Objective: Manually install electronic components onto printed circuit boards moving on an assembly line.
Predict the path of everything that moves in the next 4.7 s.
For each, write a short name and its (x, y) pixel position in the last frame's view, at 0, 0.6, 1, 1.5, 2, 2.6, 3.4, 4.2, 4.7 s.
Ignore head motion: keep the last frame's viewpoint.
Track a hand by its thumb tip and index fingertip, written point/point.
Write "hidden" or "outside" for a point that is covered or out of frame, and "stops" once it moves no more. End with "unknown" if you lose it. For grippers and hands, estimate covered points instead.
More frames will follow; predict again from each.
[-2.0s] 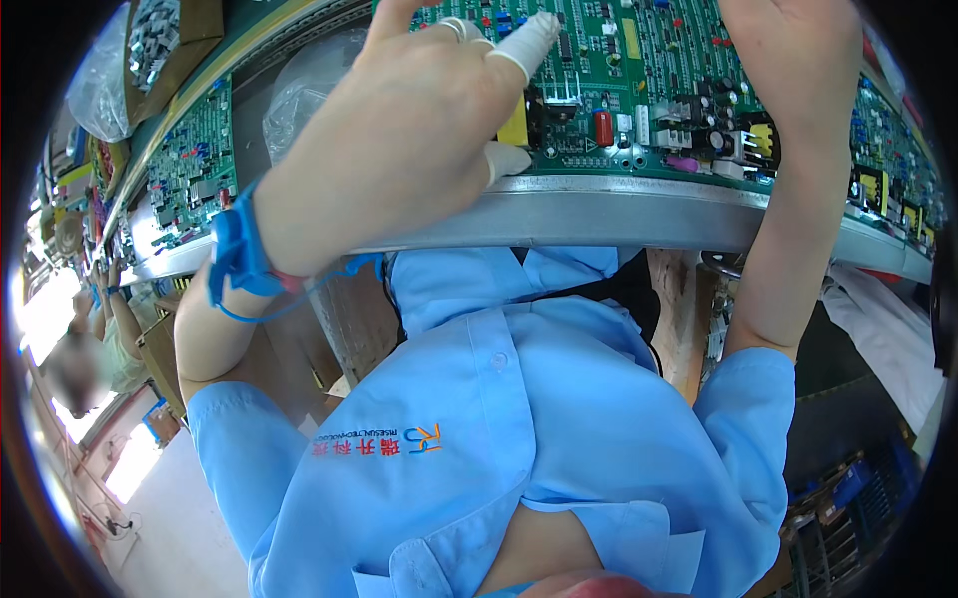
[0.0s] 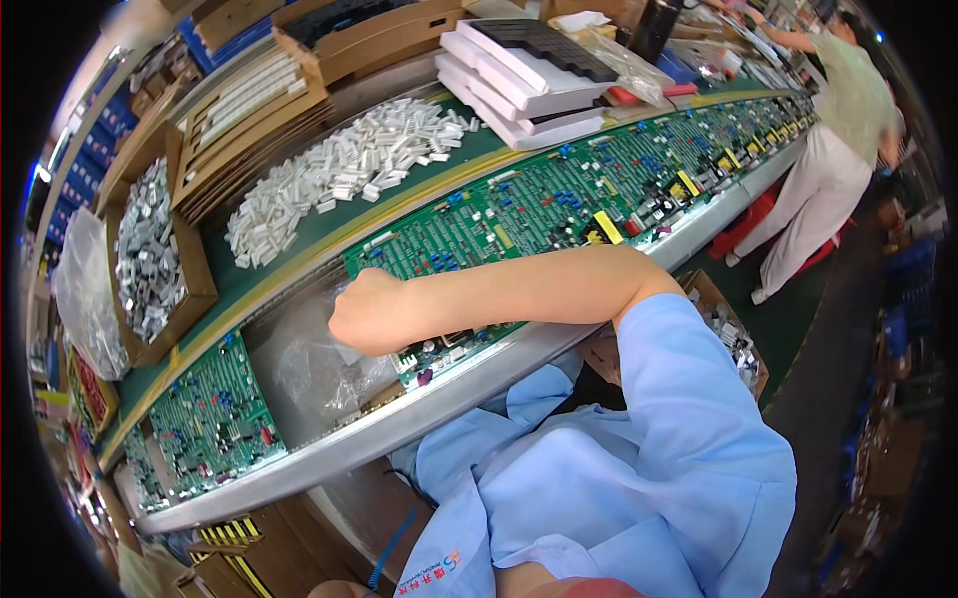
green circuit board with yellow transformer: (434, 269) (454, 253) (458, 264) (469, 272) (456, 269) stops
green circuit board: (214, 411) (214, 411) (214, 411) (230, 397) (243, 404) (307, 358) (347, 327) stops
green circuit board: (150, 463) (150, 463) (150, 463) (175, 446) (186, 429) (223, 394) (262, 382) stops
black cube relay: hidden hidden hidden hidden hidden hidden hidden (326, 347) (306, 344)
right hand: (374, 338)/(371, 330) (378, 324)/(376, 318) (414, 301)/(411, 297) (426, 274)/(424, 283) (404, 239)/(401, 236) (571, 74)/(563, 56) (577, 77)/(567, 62) (372, 334)/(344, 321) (351, 331)/(323, 316)

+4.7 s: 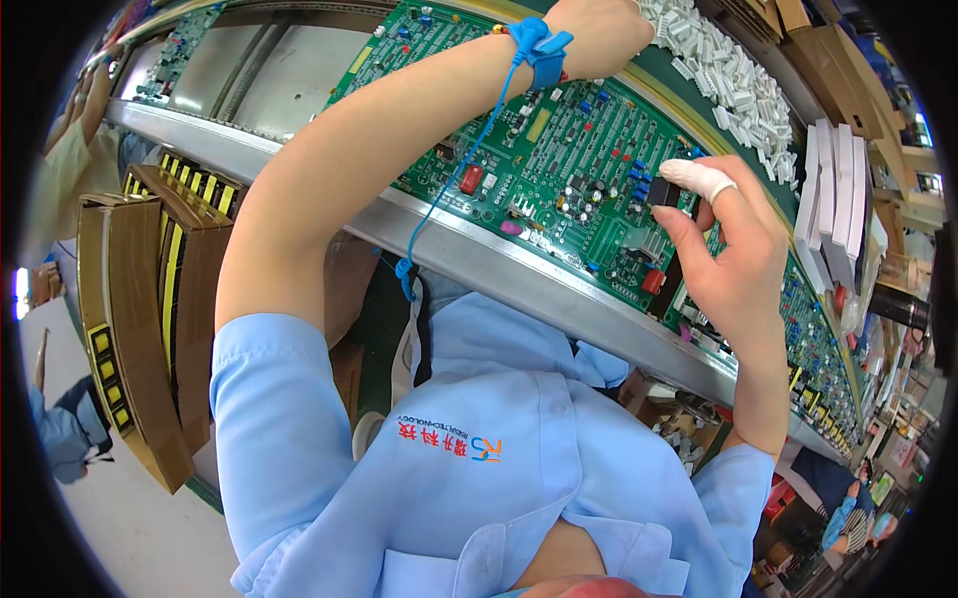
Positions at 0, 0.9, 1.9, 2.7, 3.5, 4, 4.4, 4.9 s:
green circuit board: (599, 179) (599, 179) (641, 179) (621, 200) stops
black cube relay: (663, 191) (565, 191) (580, 210) stops
narrow white pin connector: hidden hidden hidden hidden hidden (703, 107) (646, 104) (628, 96)
left hand: (619, 42)/(617, 42) (618, 1)/outside (603, 35)/(602, 34) (515, 197)/(492, 194) (508, 212)/(485, 209) (552, 1)/outside (575, 8)/outside (540, 5)/(538, 1)
right hand: (663, 218)/(673, 179) (578, 212)/(572, 179) (596, 226)/(593, 194) (731, 122)/(730, 119) (730, 124)/(722, 103) (703, 109)/(703, 100) (650, 109)/(655, 109) (644, 105)/(647, 102)

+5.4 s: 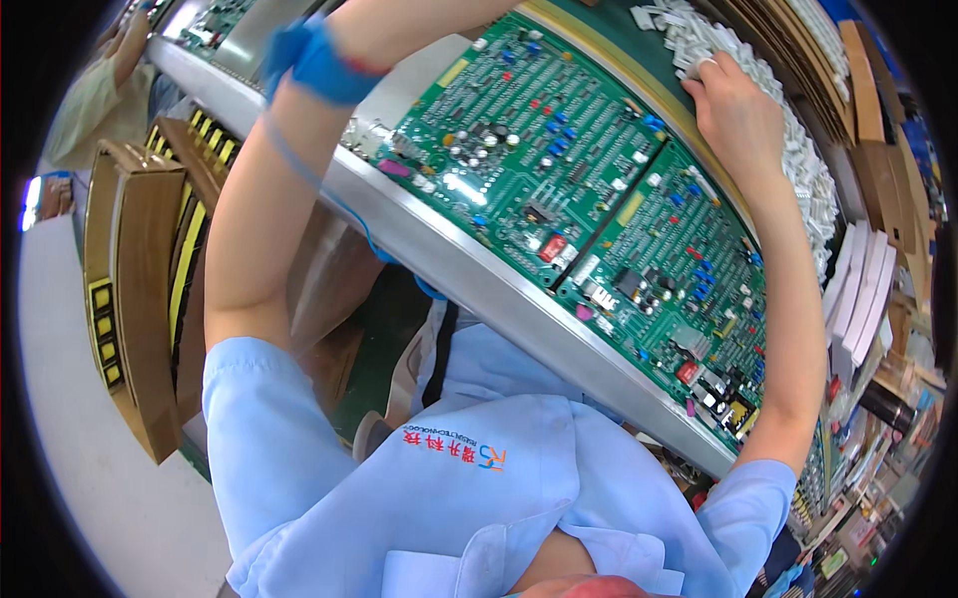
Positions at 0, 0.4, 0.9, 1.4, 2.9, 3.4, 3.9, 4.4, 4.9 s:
black cube relay: hidden hidden hidden hidden hidden hidden (888, 328) (465, 136) (444, 141)
narrow white pin connector: hidden (385, 118) (378, 143) (399, 140) stops
narrow white pin connector: hidden hidden (686, 77) (564, 33) (554, 51) stops
left hand: outside (387, 113)/(391, 84) (386, 120)/(403, 79) (364, 73)/(377, 55) (297, 109)/(307, 89) (320, 82)/(326, 61) (333, 84)/(342, 62) (348, 93)/(354, 64) (351, 94)/(353, 68)
right hand: (691, 84)/(704, 86) (687, 78)/(703, 84) (685, 84)/(698, 87) (577, 37)/(585, 30) (893, 299)/(900, 288) (869, 335)/(878, 324) (884, 325)/(894, 318) (501, 145)/(494, 116) (464, 145)/(473, 127)

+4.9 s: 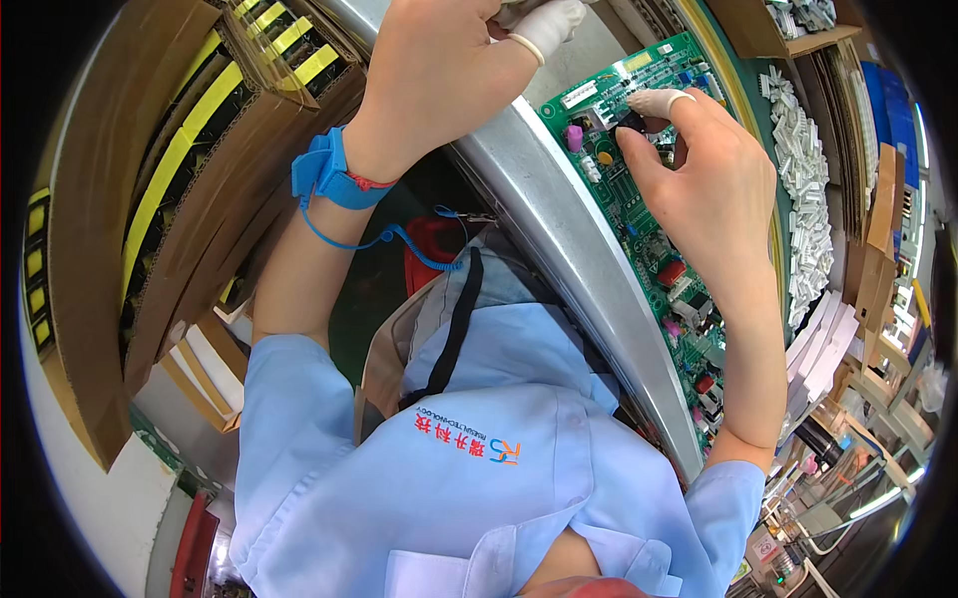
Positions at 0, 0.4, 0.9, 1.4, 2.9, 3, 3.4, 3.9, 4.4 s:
white rectangular block component: hidden hidden hidden hidden (862, 176) (825, 258) (748, 348) (688, 348) (684, 352)
white rectangular block component: hidden hidden hidden hidden (857, 168) (814, 250) (744, 296) (672, 246) (620, 213)
left hand: (568, 15)/outside (588, 16)/outside (528, 16)/outside (501, 22)/(515, 2) (609, 63)/(639, 10) (727, 219)/(798, 147) (718, 291)/(777, 277) (656, 256)/(679, 202) (595, 220)/(612, 166)
right hand: (635, 133)/(648, 120) (638, 130)/(649, 116) (830, 94)/(838, 86) (843, 82)/(845, 69) (849, 178)/(861, 173) (813, 251)/(830, 240) (740, 346)/(752, 341) (686, 352)/(699, 335) (686, 352)/(700, 328)

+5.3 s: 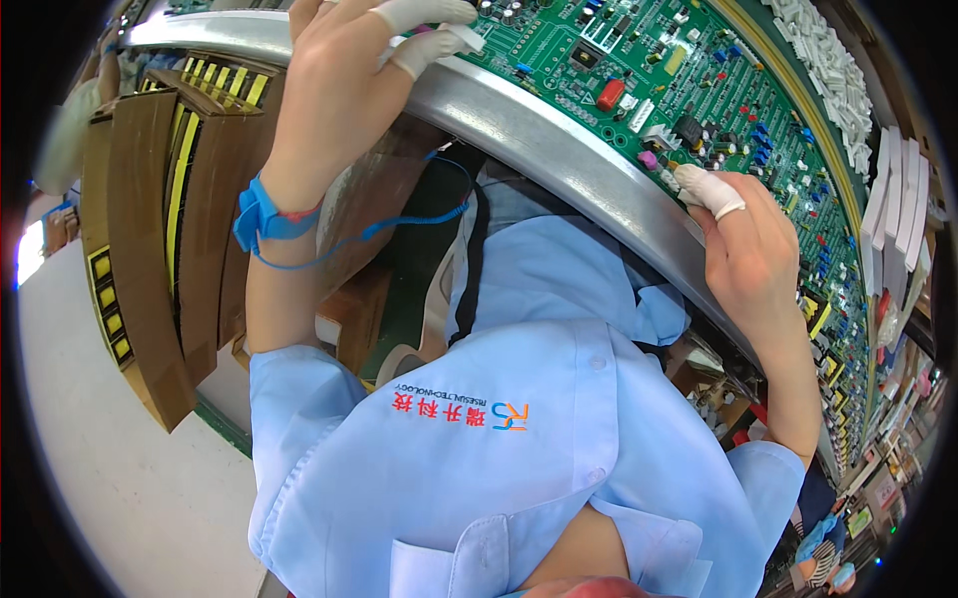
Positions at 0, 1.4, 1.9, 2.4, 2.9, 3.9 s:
right hand: (707, 208)/(693, 164) (844, 218)/(860, 175) (871, 245)/(888, 216) unknown

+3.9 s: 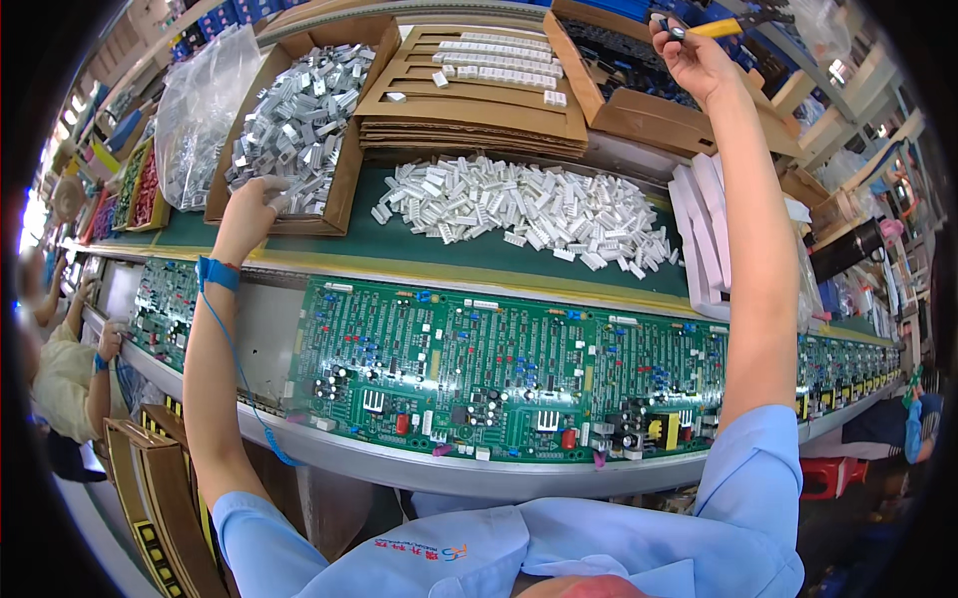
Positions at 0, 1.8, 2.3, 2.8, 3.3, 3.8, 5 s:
black cylindrical capacitor: (669, 27) (466, 428) stops
black cylindrical capacitor: (678, 34) hidden hidden (569, 420) (591, 409) (582, 397) (396, 373)
small aluminium heat sink: (278, 197) hidden hidden (445, 411) hidden hidden hidden
right hand: (672, 23)/(657, 22) (488, 438)/(481, 419) (482, 443)/(480, 425) (529, 428)/(523, 410) (582, 407)/(560, 398) (579, 414)/(552, 381) (395, 381)/(384, 366)

